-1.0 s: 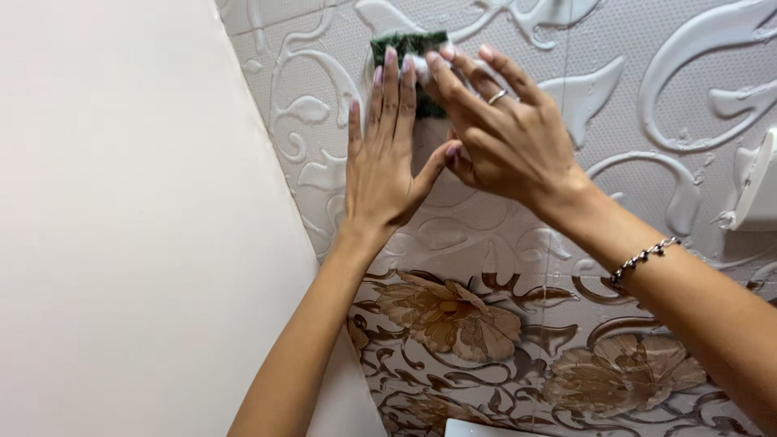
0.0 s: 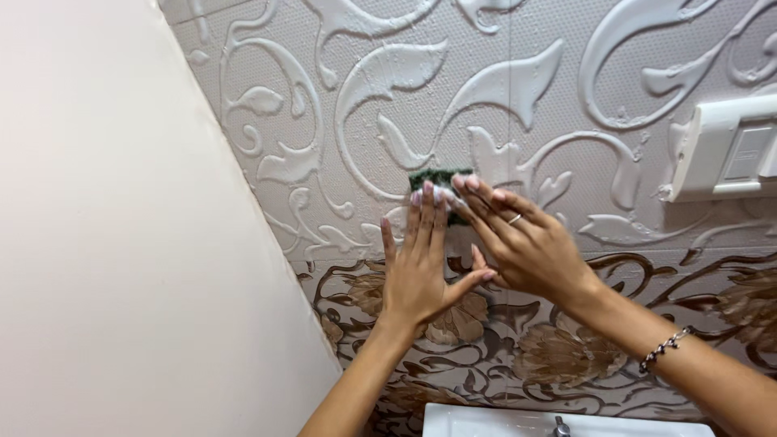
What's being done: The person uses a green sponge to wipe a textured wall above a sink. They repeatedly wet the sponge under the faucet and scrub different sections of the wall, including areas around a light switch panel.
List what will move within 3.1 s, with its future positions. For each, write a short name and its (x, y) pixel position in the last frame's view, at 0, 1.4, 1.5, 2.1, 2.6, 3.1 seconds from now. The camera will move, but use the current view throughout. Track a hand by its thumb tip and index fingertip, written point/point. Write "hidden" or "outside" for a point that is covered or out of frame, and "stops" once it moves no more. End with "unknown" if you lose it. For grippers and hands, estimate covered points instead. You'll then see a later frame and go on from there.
green sponge: (443, 195) outside outside (512, 160) (536, 239) (570, 120)
left hand: (491, 274)/(436, 196) (532, 111)/outside (532, 107)/outside (569, 255)/(506, 164) (568, 323)/(533, 244) (579, 203)/(564, 121)
right hand: (469, 244)/(456, 193) (517, 62)/outside (513, 60)/outside (540, 213)/(531, 153) (572, 283)/(556, 233) (607, 169)/(590, 103)

